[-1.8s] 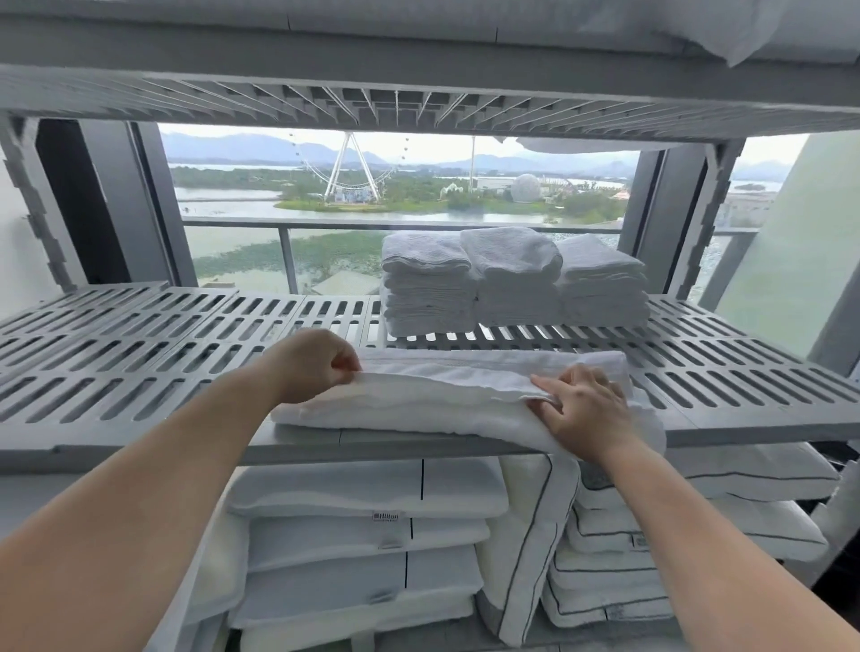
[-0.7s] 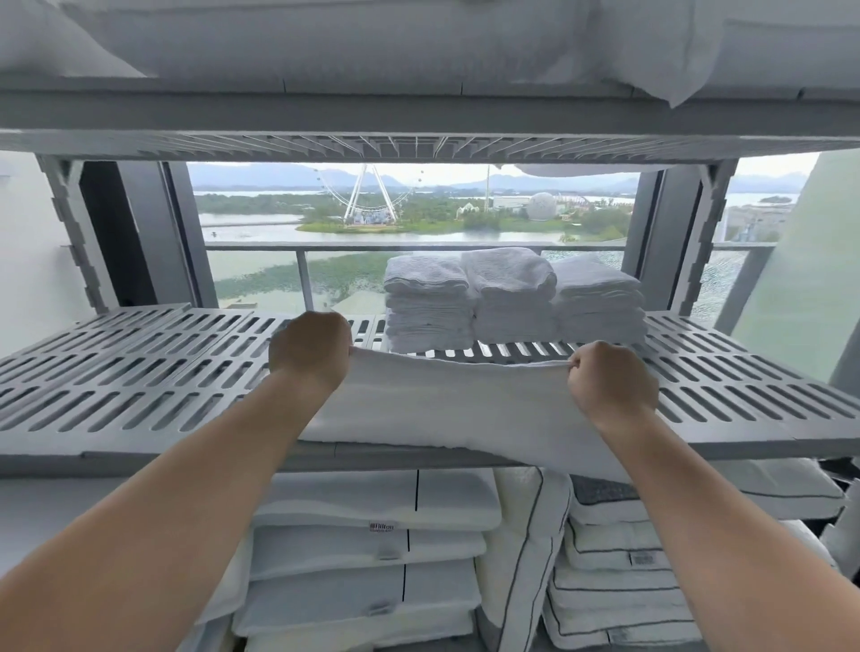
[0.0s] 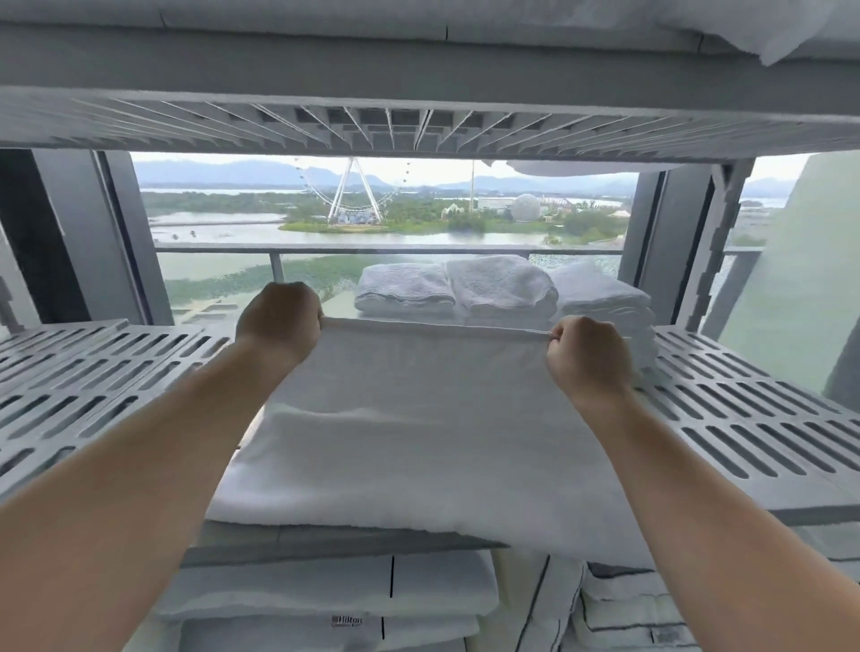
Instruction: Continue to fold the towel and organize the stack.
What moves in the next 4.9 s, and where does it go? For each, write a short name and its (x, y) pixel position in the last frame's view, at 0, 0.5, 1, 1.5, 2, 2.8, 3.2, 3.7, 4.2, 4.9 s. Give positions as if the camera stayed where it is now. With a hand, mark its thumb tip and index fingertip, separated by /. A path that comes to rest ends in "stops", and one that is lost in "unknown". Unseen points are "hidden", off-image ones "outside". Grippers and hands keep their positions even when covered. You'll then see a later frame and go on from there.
white towel: (433, 437) (420, 447) (449, 442) (468, 454) (491, 487) (449, 588) (455, 637) (484, 559) (456, 478) (440, 483)
left hand: (301, 319)/(311, 330) (326, 351)/(329, 337) (388, 412)/(379, 416) (366, 448)/(377, 445) (352, 535)/(366, 541) outside outside (287, 515)/(267, 526) (342, 436)/(310, 443) (351, 433)/(319, 441)
right hand: (570, 343)/(557, 343) (514, 384)/(522, 349) (525, 413)/(518, 413) (570, 455)/(562, 429) (659, 519)/(620, 501) outside outside (752, 551)/(714, 545) (591, 429)/(576, 426) (563, 424)/(550, 431)

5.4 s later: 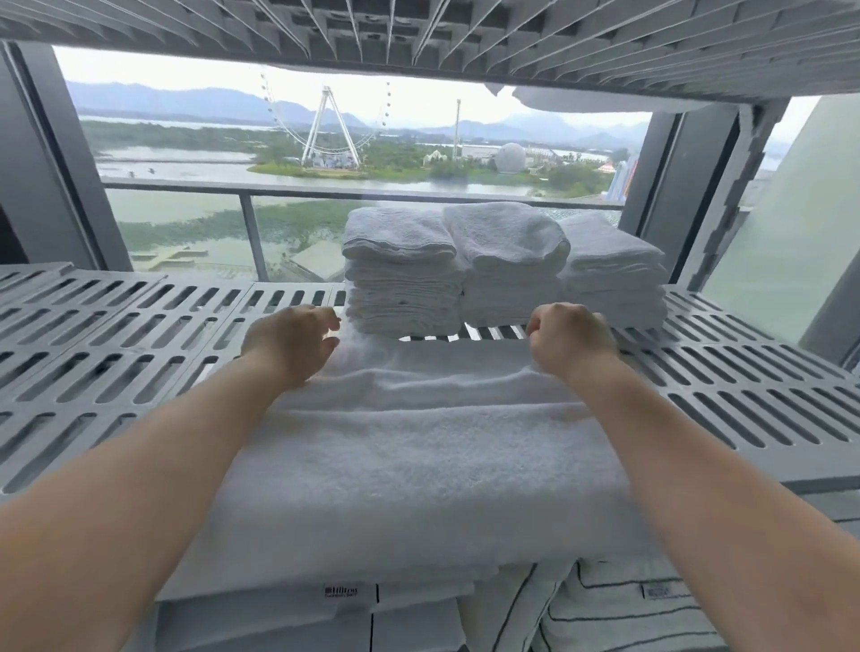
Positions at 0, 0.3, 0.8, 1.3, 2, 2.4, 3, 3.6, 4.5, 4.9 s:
white towel: (430, 457) (421, 456) (423, 451) (451, 454) (461, 471) (463, 459) (466, 469) (457, 468) (433, 464) (435, 455)
left hand: (335, 332)/(335, 322) (338, 331)/(331, 323) (367, 338)/(351, 342) (384, 415)/(376, 411) (381, 466)/(372, 415) (388, 432)/(377, 444) (387, 452)/(371, 447) (393, 424)/(343, 432) (353, 353)/(350, 348) (346, 345)/(338, 338)
right hand: (546, 331)/(531, 332) (529, 334)/(518, 341) (508, 338)/(507, 343) (526, 424)/(525, 414) (537, 453)/(557, 489) (542, 406)/(528, 415) (559, 416)/(595, 453) (522, 409)/(538, 428) (493, 346)/(499, 346) (504, 353)/(509, 354)

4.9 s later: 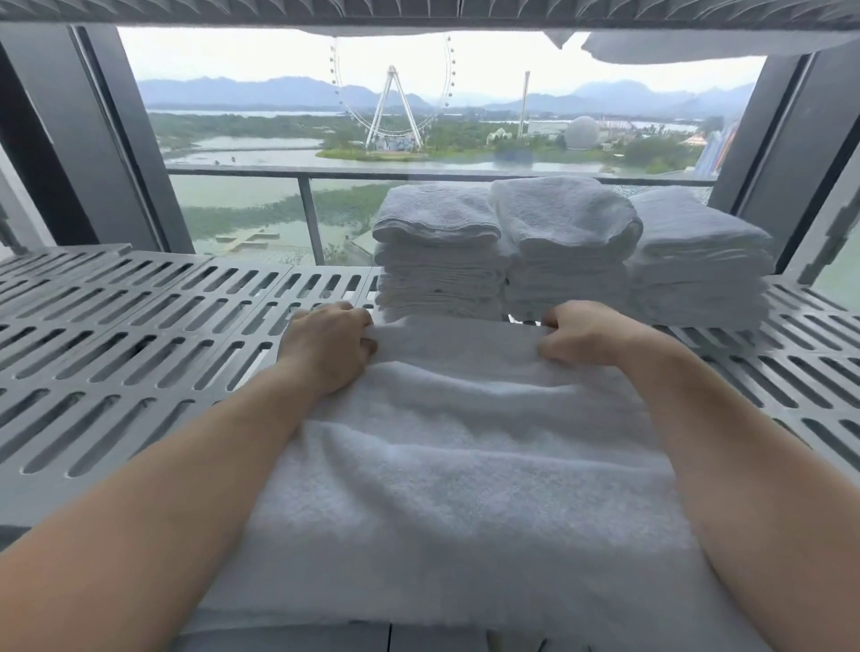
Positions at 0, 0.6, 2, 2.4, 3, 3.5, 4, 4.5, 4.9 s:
white towel: (464, 464) (449, 383) (471, 426) (489, 437) (479, 436) (475, 443) (472, 448) (447, 443) (464, 442)
left hand: (371, 335)/(365, 326) (336, 271)/(330, 276) (370, 421)/(376, 408) (355, 446)/(359, 434) (358, 458)/(363, 438) (320, 460)/(334, 454) (391, 466)/(347, 480) (641, 451)/(624, 396) (636, 455)/(634, 387)
right hand: (550, 353)/(557, 354) (539, 264)/(531, 245) (658, 418)/(623, 386) (669, 456)/(647, 444) (586, 445)/(599, 446) (641, 455)/(634, 455) (679, 460)/(654, 453) (743, 482)/(703, 466) (751, 371)/(743, 438)

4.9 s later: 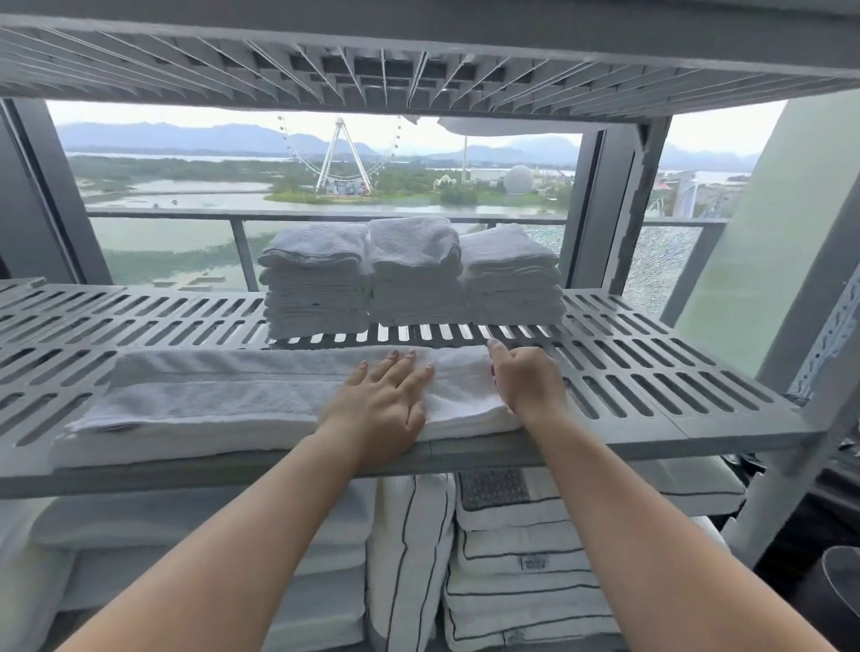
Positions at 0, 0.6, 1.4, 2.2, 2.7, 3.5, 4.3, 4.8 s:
white towel: (302, 401) (307, 394) (303, 399) (310, 399) (296, 391) (274, 396) (299, 397) (271, 399)
left hand: (420, 399)/(430, 357) (428, 399)/(441, 364) (495, 401)/(491, 393) (472, 426)/(472, 384) (346, 420)/(355, 406) (140, 424)/(136, 416) (157, 380)/(174, 353) (122, 386)/(126, 391)
right hand: (498, 340)/(499, 386) (483, 345)/(484, 352) (519, 344)/(501, 339) (490, 365)/(475, 344) (492, 383)/(462, 367) (182, 390)/(175, 379) (149, 410)/(193, 369) (86, 419)/(142, 384)

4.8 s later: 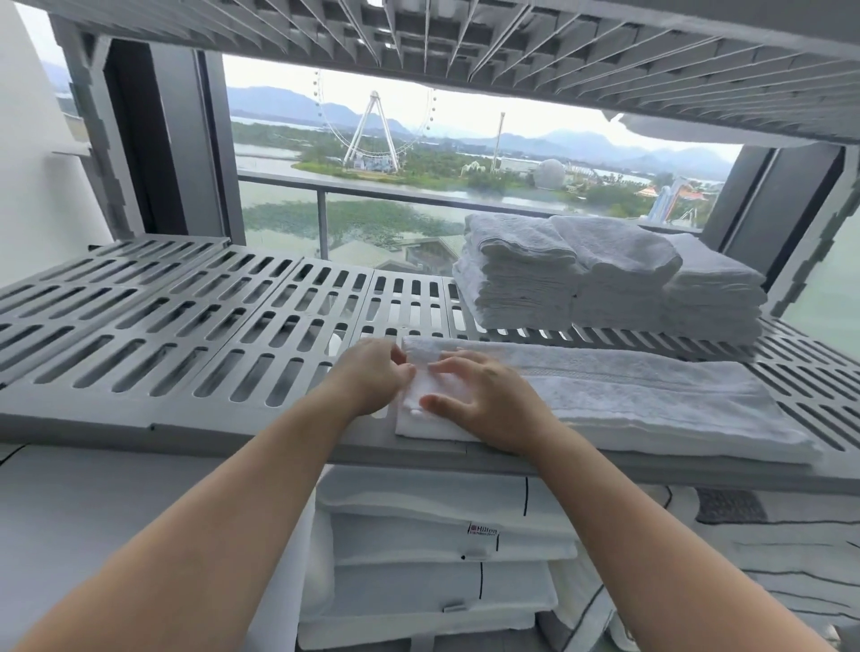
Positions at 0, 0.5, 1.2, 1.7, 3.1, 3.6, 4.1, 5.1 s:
white towel: (591, 399) (590, 399) (595, 400) (600, 397) (733, 398) (716, 383) (696, 397) (699, 393)
left hand: (410, 364)/(404, 369) (394, 344)/(396, 349) (435, 381)/(393, 389) (441, 353)/(430, 371) (772, 313)/(749, 273) (710, 329)/(714, 318) (756, 408)/(725, 365) (701, 364)/(650, 320)
right hand: (425, 398)/(430, 365) (435, 396)/(429, 391) (484, 367)/(464, 363) (582, 322)/(556, 328) (699, 300)/(681, 297) (736, 320)/(734, 332) (739, 368)/(747, 371) (757, 362)/(740, 377)

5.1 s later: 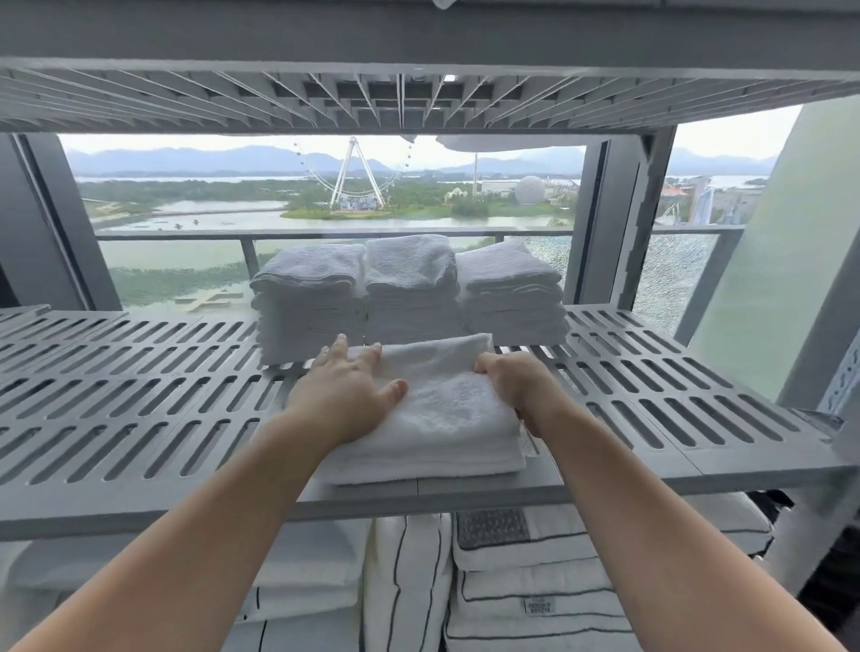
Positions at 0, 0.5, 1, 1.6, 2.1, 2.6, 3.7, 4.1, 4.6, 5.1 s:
white towel: (419, 410) (420, 414) (421, 423) (412, 433) (406, 443) (410, 432) (459, 409) (503, 295) (521, 186) (510, 241)
left hand: (404, 380)/(376, 339) (450, 411)/(406, 355) (448, 441)/(437, 379) (423, 472)/(434, 399) (420, 488)/(447, 420) (539, 545)/(467, 408) (447, 468)/(485, 393) (480, 348)/(505, 259) (505, 236)/(520, 195) (491, 254)/(515, 231)
right hand: (474, 370)/(473, 386) (472, 381)/(491, 394) (465, 382)/(485, 416) (471, 404)/(494, 405) (470, 368)/(491, 408) (487, 399)/(523, 428) (521, 418)/(525, 433) (555, 278)/(553, 274) (564, 210)/(565, 189) (540, 244)/(538, 247)

